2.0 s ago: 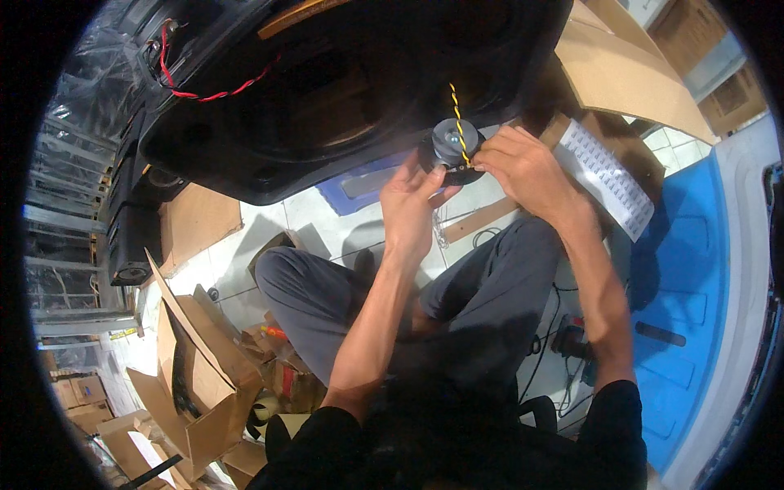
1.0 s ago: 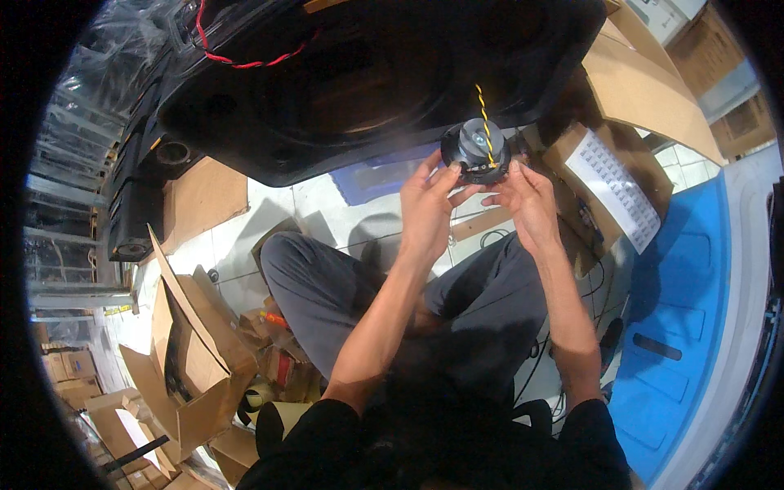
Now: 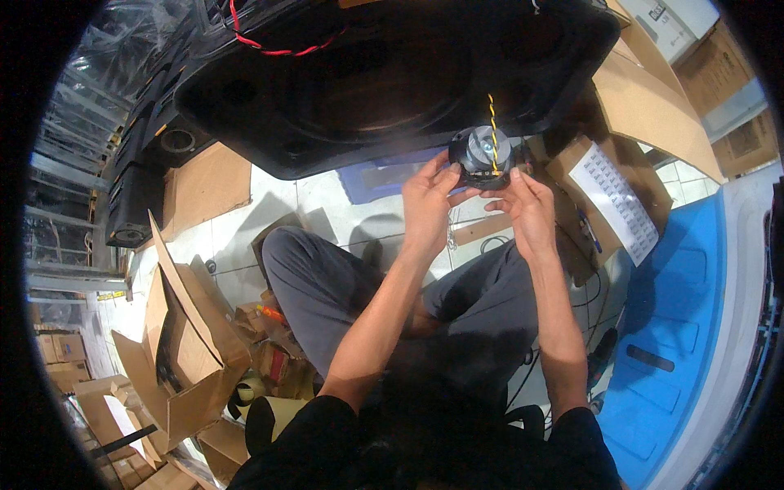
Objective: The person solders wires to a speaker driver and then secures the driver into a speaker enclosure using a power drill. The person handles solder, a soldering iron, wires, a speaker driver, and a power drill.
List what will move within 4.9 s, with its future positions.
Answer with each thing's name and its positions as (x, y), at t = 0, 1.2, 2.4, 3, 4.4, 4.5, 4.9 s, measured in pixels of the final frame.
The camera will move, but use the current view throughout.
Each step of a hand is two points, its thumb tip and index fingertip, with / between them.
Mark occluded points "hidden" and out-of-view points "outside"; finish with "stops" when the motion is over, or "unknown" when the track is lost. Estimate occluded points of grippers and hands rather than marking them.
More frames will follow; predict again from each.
coil of silver solder wire: (451, 230) hidden (397, 251) (390, 255) (394, 243) (401, 242) (395, 313)
teal and grey soldering iron: hidden hidden hidden hidden (564, 210) (572, 214) (454, 286)
left hand: (456, 164)/(458, 152) (282, 323)/(286, 317) (404, 258)/(421, 261) (408, 257)/(421, 261) (435, 243)/(431, 239) (436, 240)/(437, 237) (454, 320)/(459, 311)
right hand: (514, 169)/(492, 172) (513, 243)/(517, 240) (431, 266)/(430, 262) (447, 262)/(446, 259) (566, 240)/(569, 228) (569, 256)/(574, 243) (461, 340)/(452, 336)

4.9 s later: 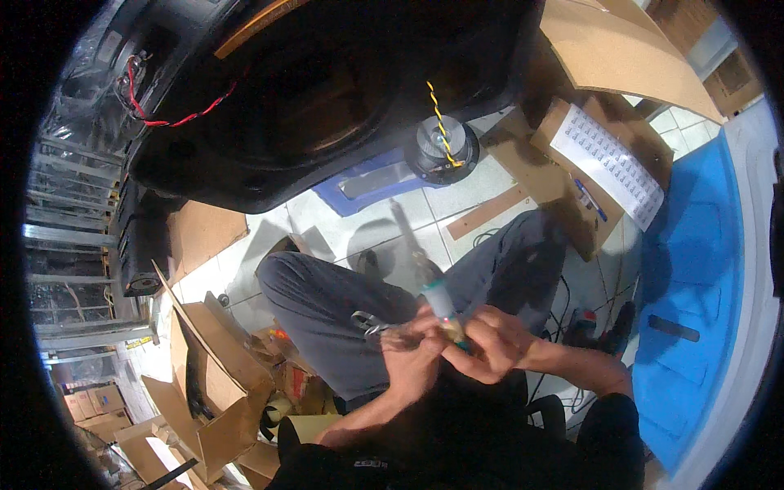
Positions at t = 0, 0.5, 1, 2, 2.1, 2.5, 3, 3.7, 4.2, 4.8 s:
coil of silver solder wire: (377, 328) (301, 334) (313, 335) stops
teal and grey soldering iron: (435, 292) (322, 298) (336, 298) (341, 302) stops
left hand: (439, 328)/(445, 316) (335, 323)/(339, 310) (351, 328)/(354, 317) (354, 331)/(358, 320) stops
right hand: (452, 345)/(437, 345) (480, 185)/(481, 167) (471, 174)/(471, 160) (473, 167)/(476, 158) (476, 166)/(479, 157) (476, 169)/(480, 158) (473, 167)/(477, 161) (474, 167)/(479, 157) stops

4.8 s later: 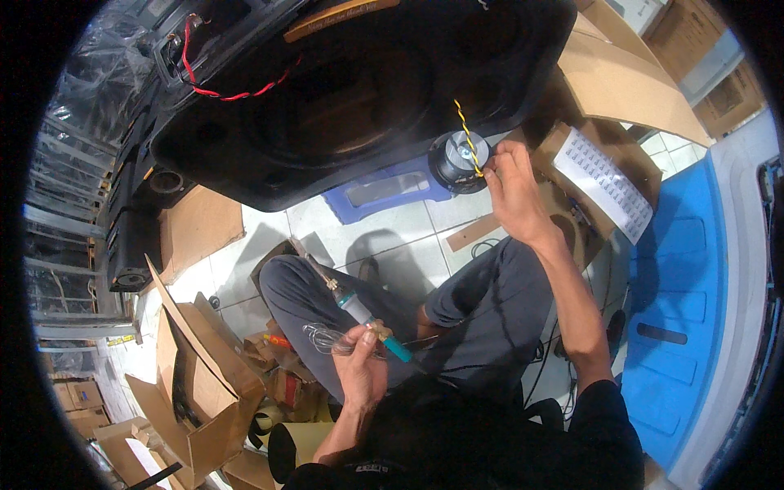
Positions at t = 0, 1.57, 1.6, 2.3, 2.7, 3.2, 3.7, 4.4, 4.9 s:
coil of silver solder wire: (327, 339) (337, 339) (337, 339) (335, 335) (335, 335) (338, 335) (341, 334) (355, 301) (370, 290)
teal and grey soldering iron: (355, 306) (369, 308) (369, 308) (367, 304) (367, 304) (370, 304) (373, 304) (390, 268) (407, 257)
left hand: (368, 335)/(373, 326) (380, 337)/(384, 327) (379, 337)/(384, 327) (378, 331)/(381, 322) (378, 332)/(381, 323) (380, 331)/(384, 322) (383, 333)/(386, 323) (408, 300)/(409, 293) (423, 289)/(420, 282)

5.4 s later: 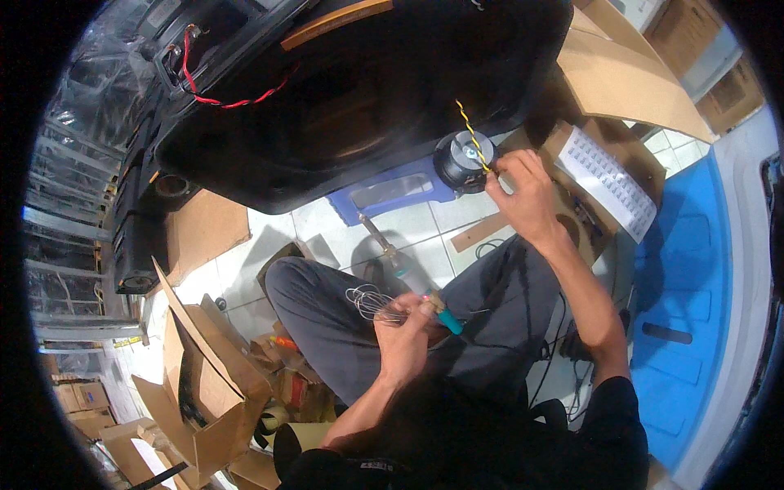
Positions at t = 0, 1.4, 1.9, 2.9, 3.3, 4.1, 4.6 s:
coil of silver solder wire: (374, 305) (378, 312) (375, 314) (423, 296) (460, 249) (414, 258) (428, 249)
teal and grey soldering iron: (412, 277) (416, 286) (413, 287) (484, 271) (588, 243) (544, 210) (537, 209)
left hand: (426, 307)/(423, 304) (431, 316)/(427, 308) (428, 318)/(424, 313) (484, 301)/(485, 301) (472, 263)/(473, 266) (467, 234)/(439, 237) (478, 220)/(460, 226)
right hand: (493, 177)/(499, 168) (491, 177)/(499, 175) (491, 180)/(497, 171) (501, 337)/(508, 315) (605, 290)/(613, 282) (577, 226)/(558, 215) (568, 220)/(549, 212)

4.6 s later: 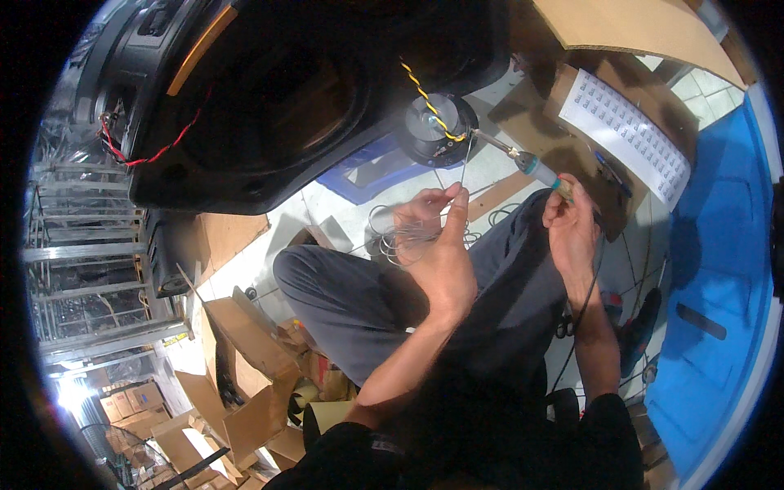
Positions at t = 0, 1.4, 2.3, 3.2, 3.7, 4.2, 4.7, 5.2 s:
coil of silver solder wire: (399, 235) (413, 244) (402, 286) (396, 272) (375, 252) (351, 242) (355, 236) (359, 233)
teal and grey soldering iron: (541, 173) (536, 169) (538, 171) (565, 163) (553, 205) (528, 203) (521, 193) (520, 193)
left hand: (457, 196)/(436, 206) (474, 193)/(447, 208) (461, 249)/(433, 263) (450, 247)/(429, 255) (409, 238)/(402, 235) (394, 219)/(391, 208) (399, 211)/(395, 202) (404, 208)/(402, 200)
right hand: (580, 185)/(557, 176) (573, 184)/(556, 173) (570, 187)/(556, 177) (597, 186)/(581, 172) (589, 223)/(571, 211) (567, 222)/(549, 210) (555, 212)/(539, 201) (554, 212)/(537, 200)

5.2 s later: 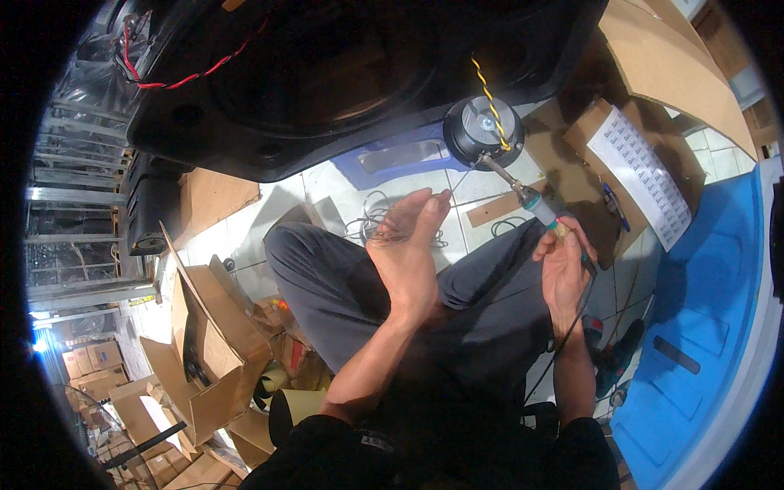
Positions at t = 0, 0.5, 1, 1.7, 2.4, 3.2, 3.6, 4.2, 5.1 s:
coil of silver solder wire: (380, 222) (371, 225) (358, 249) (370, 244) (357, 253) (132, 125) hidden hidden hidden
teal and grey soldering iron: (541, 209) (542, 211) (540, 212) (543, 241) (598, 242) (721, 105) hidden hidden hidden
left hand: (434, 204)/(431, 195) (426, 203)/(422, 195) (404, 230)/(400, 220) (419, 234)/(416, 224) (411, 247)/(410, 238) (196, 35)/(219, 25) unknown
right hand: (571, 234)/(556, 220) (568, 235)/(555, 222) (567, 237)/(555, 223) (572, 265)/(560, 250) (631, 268)/(615, 251) unknown

